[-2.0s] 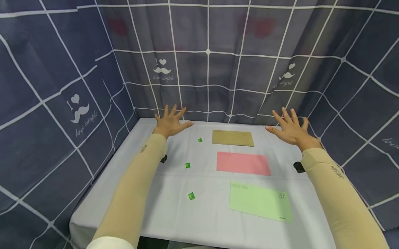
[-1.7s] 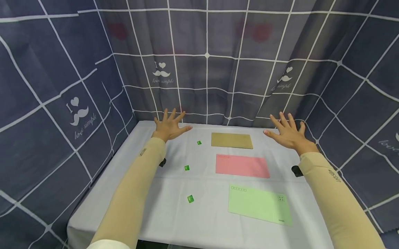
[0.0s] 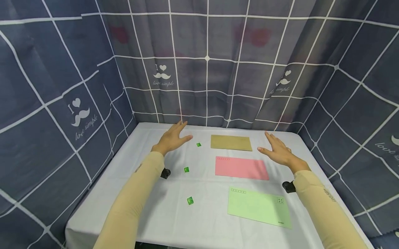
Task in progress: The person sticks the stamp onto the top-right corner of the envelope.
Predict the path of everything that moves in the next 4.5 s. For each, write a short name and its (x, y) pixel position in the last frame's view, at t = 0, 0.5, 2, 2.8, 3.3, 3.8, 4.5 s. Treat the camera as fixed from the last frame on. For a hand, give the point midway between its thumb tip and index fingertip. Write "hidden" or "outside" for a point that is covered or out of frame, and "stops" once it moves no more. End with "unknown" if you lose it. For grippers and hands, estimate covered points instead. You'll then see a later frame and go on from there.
left hand: (188, 129) (188, 135) (187, 145) (187, 149) unknown
right hand: (262, 140) (258, 150) (257, 178) (258, 198) (264, 209) (265, 215) (265, 214)

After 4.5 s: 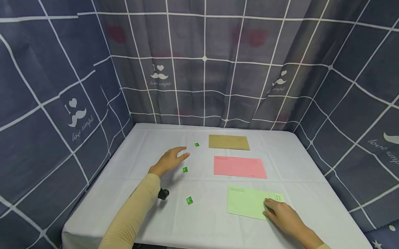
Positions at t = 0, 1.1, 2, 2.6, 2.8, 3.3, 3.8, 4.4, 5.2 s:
light green envelope: (257, 204) (250, 202) (249, 201) (247, 199) (247, 199) (243, 196) stops
right hand: (264, 212) (257, 209) (256, 208) (254, 206) (253, 205) (249, 201) (249, 200) (248, 201) (254, 195)

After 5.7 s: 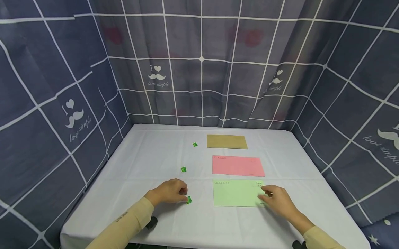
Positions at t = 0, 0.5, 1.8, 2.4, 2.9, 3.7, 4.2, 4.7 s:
small green stamp: (189, 200) (189, 200) (189, 199) (189, 200) (190, 200) (203, 191) (214, 187) (224, 184)
left hand: (184, 201) (184, 201) (186, 202) (186, 201) (187, 201) (200, 191) (211, 187) (222, 184)
right hand: (260, 195) (263, 198) (265, 201) stops

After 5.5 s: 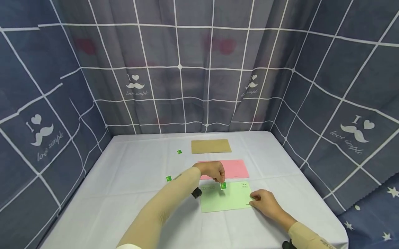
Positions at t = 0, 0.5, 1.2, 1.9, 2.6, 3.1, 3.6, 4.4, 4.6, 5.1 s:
small green stamp: (223, 185) (228, 185) (236, 185) (239, 185) stops
left hand: (221, 185) (226, 185) (234, 185) (237, 185) (239, 186) (238, 186) (238, 184) (239, 196) stops

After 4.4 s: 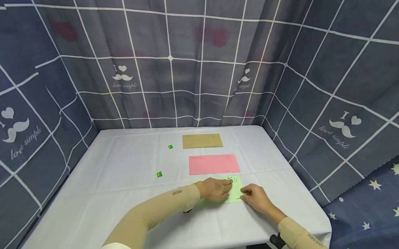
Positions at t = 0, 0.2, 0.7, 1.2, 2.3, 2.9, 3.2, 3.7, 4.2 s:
left hand: (230, 192) (231, 192) (231, 192) (228, 187) (215, 173) (203, 166) (196, 164) (186, 166) (179, 169)

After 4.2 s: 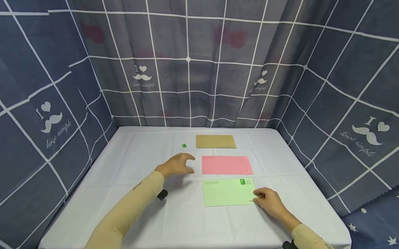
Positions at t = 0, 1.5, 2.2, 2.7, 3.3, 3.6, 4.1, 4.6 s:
left hand: (192, 167) (171, 169) (166, 171) stops
right hand: (255, 199) (254, 198) (255, 184) (252, 172) (254, 169) (252, 169) (248, 171) (249, 171)

